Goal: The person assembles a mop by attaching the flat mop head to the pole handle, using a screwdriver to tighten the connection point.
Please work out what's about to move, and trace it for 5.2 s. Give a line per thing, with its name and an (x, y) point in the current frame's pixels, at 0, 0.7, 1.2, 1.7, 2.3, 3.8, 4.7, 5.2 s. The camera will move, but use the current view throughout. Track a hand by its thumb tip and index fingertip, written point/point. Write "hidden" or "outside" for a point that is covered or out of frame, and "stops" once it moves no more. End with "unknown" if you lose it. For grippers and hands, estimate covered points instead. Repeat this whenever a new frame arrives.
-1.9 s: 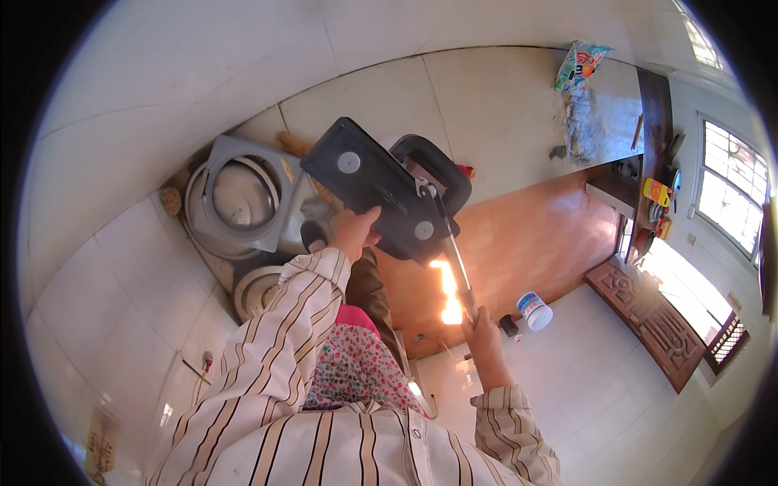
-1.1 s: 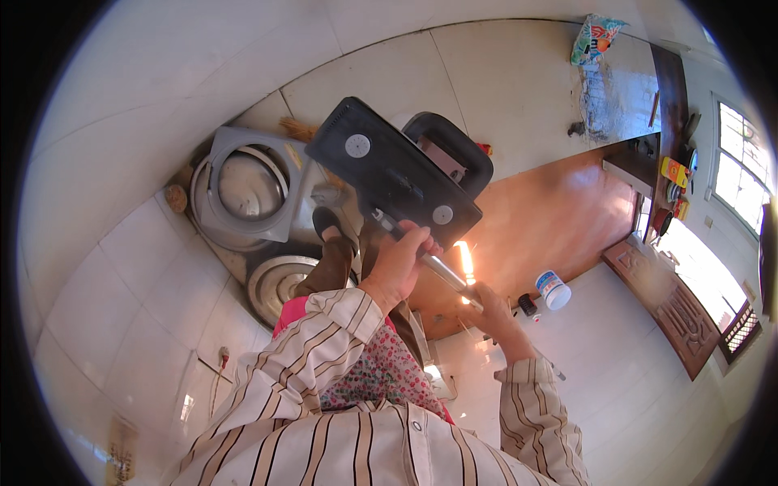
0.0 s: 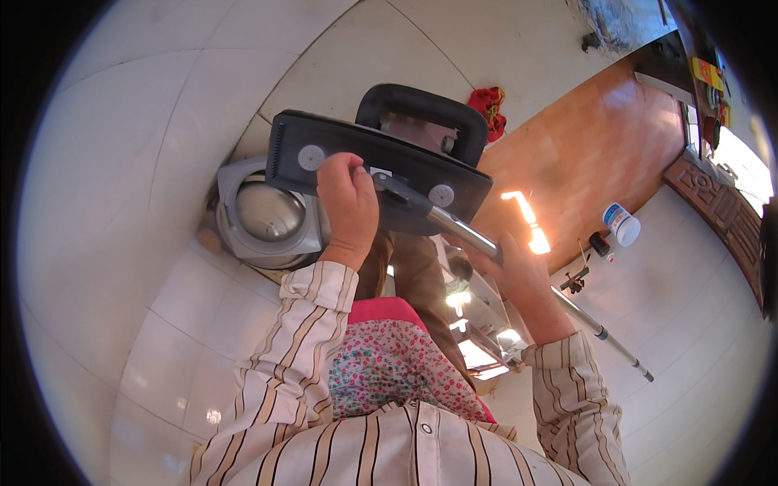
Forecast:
dark gray flat mop head: (381, 170) (389, 174) (392, 177) (389, 177) (398, 179) (389, 173) stops
metal telescopic mop pole: (532, 277) (525, 295) (524, 292) (526, 296) (542, 291) (519, 290) (481, 290) (484, 279)
left hand: (360, 171)/(359, 162) (373, 165)/(372, 160) (380, 156)/(380, 152) (377, 161)/(380, 156) (389, 144)/(395, 134) (383, 135)/(407, 134) (379, 163)/(388, 162) (389, 163)/(390, 169)
right hand: (482, 257)/(505, 252) (473, 272)/(496, 267) (474, 273)/(497, 267) (472, 276)/(496, 268) (481, 264)/(503, 258) (474, 268)/(496, 259) (460, 285)/(483, 281) (461, 275)/(482, 271)

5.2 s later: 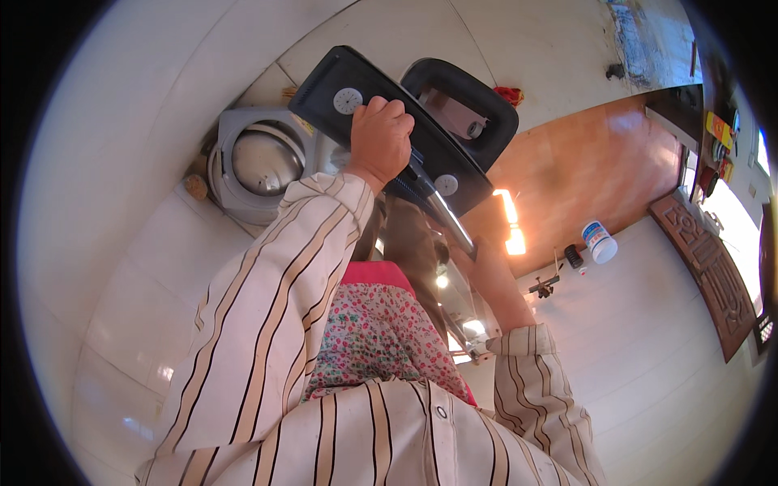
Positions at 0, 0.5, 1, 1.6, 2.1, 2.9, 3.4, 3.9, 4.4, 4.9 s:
dark gray flat mop head: (410, 139) (391, 136) (398, 126) (407, 108) (348, 132) (275, 175) (201, 207) hidden hidden hidden
metal telescopic mop pole: (475, 258) (481, 250) (486, 266) (484, 280) (432, 294) (390, 282) (386, 345) outside hidden hidden
left hand: (408, 130)/(408, 135) (366, 155)/(354, 149) (387, 153)/(375, 127) (408, 160)/(380, 111) (363, 179)/(321, 136) (287, 210)/(269, 186) (203, 317)/(175, 288) unknown
right hand: (456, 250)/(473, 250) (464, 251)/(483, 254) (474, 264)/(481, 277) (478, 268)/(477, 291) (419, 292)/(427, 308) (385, 293)/(393, 277) (375, 352)/(393, 323) unknown

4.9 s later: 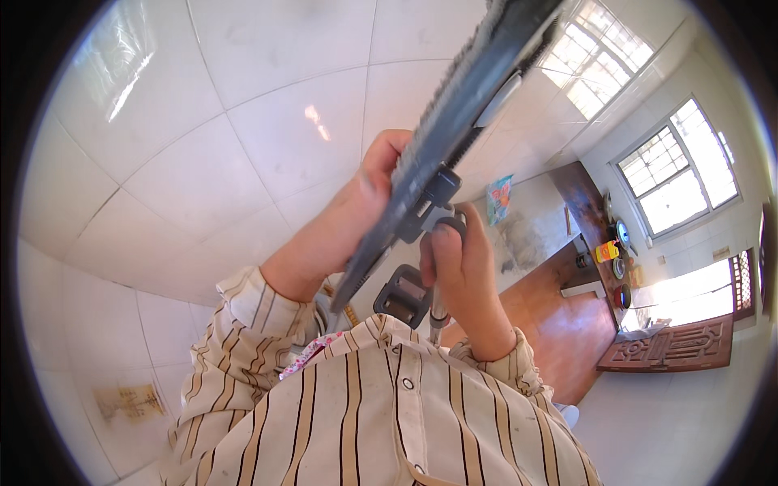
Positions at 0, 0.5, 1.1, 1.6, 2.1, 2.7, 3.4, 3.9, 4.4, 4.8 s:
dark gray flat mop head: (416, 188) (393, 172) (365, 171) (329, 170) (355, 104) (341, 152) (311, 167) (298, 203) (280, 190) (291, 189)
metal telescopic mop pole: (439, 313) (446, 333) (481, 342) (507, 310) (444, 306) (427, 309) (381, 295) (371, 305) (362, 306) (371, 299)
left hand: (367, 165)/(434, 166) (372, 227)/(450, 150) (322, 231)/(412, 131) (320, 249)/(384, 113) (256, 103)/(409, 89) (280, 20)/(424, 95) (292, 57)/(392, 132) (257, 126)/(398, 174) (216, 151)/(336, 152) (238, 159)/(340, 147)
right hand: (441, 224)/(435, 216) (422, 235)/(439, 219) (417, 208)/(428, 206) (394, 199)/(427, 200) (398, 158)/(416, 163) (459, 80)/(397, 161) (496, 104)/(408, 164) (536, 125)/(425, 181) (478, 165)/(412, 181) (396, 157)/(390, 171)

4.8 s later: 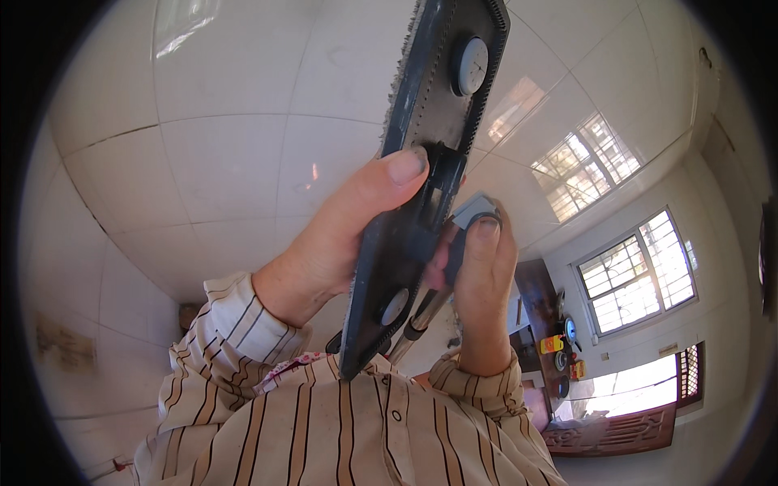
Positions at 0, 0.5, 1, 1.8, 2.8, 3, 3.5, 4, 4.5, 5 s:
dark gray flat mop head: (419, 200) (414, 202) (409, 202) (339, 236) (312, 237) (303, 225) (345, 165) (341, 189) (280, 261) (308, 255)
metal telescopic mop pole: (416, 328) (405, 338) (426, 346) (428, 365) (401, 263) (383, 250) (406, 309) (393, 299) (425, 329) (429, 338)
left hand: (413, 149)/(459, 186) (453, 252)/(439, 132) (422, 290)/(409, 162) (376, 342)/(376, 238) (378, 331)/(379, 237) (366, 289)/(351, 206) (325, 112)/(389, 153) (311, 131)/(362, 149) (264, 221)/(302, 235) (290, 213)/(335, 230)
right hand: (490, 212)/(461, 221) (469, 236)/(446, 231) (413, 260)/(435, 245) (371, 291)/(396, 274) (371, 277)/(394, 253) (354, 263)/(380, 237) (397, 170)/(388, 195) (494, 188)/(437, 213) (536, 291)/(500, 292) (521, 311)/(500, 307)

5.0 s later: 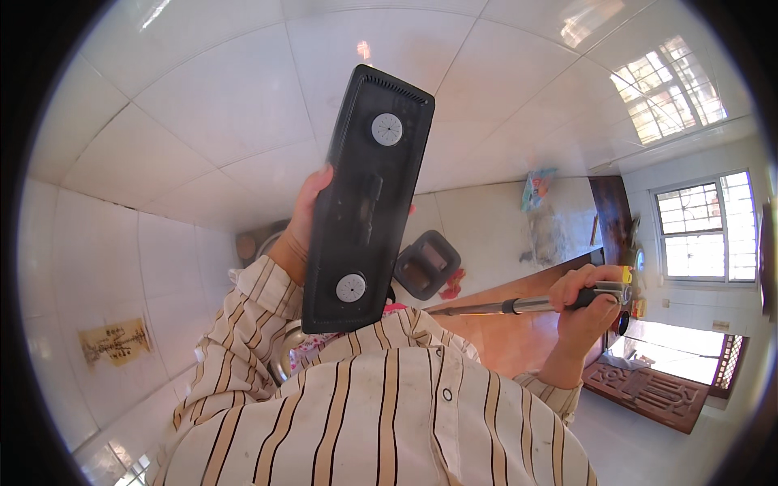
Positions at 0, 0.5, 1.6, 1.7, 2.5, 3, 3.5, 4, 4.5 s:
dark gray flat mop head: (366, 204) (384, 196) (327, 149) (304, 144) (144, 246) (145, 244) (213, 222) (181, 240) (161, 231)
metal telescopic mop pole: (511, 306) (472, 301) hidden hidden (303, 320) (344, 353) (358, 332) (329, 314) (289, 362)
left hand: (335, 157)/(399, 165) (349, 141)/(418, 155) (293, 156)/(334, 161) (273, 157)/(325, 140) (91, 274)/(155, 162) (73, 311)/(165, 134) (125, 276)/(235, 142) (78, 263)/(210, 98) (71, 183)/(153, 79)
right hand: (618, 304)/(593, 278) (541, 279)/(530, 266) (437, 257)/(442, 247) (437, 244)/(437, 237) (274, 211)/(269, 162) (609, 226)/(405, 229) (636, 212)/(464, 234) (427, 254)/(378, 174) (477, 373)/(373, 152)

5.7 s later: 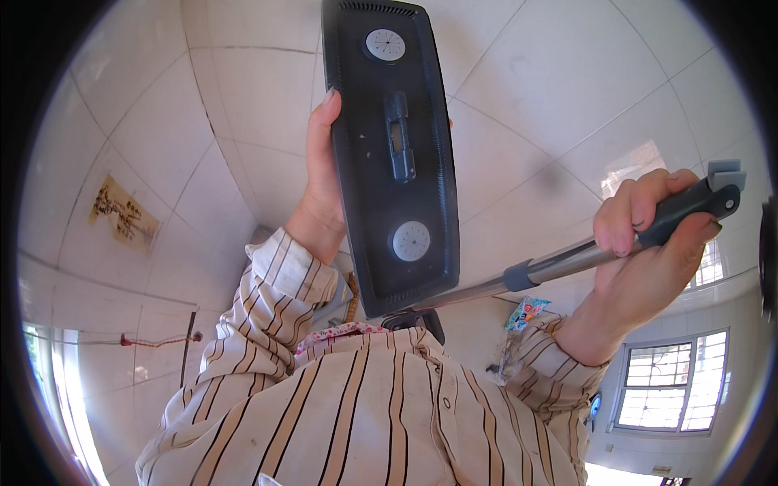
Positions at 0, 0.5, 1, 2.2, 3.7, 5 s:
dark gray flat mop head: (396, 143) (388, 146) (383, 149) (473, 239) (531, 169) (343, 235)
metal telescopic mop pole: (520, 277) (575, 260) (583, 249) (621, 245) (589, 248) (561, 254)
left hand: (343, 87)/(429, 89) (332, 97)/(416, 94) (333, 116)/(400, 111) (459, 169)/(495, 201) (409, 243)/(452, 214) (313, 235)/(327, 204)

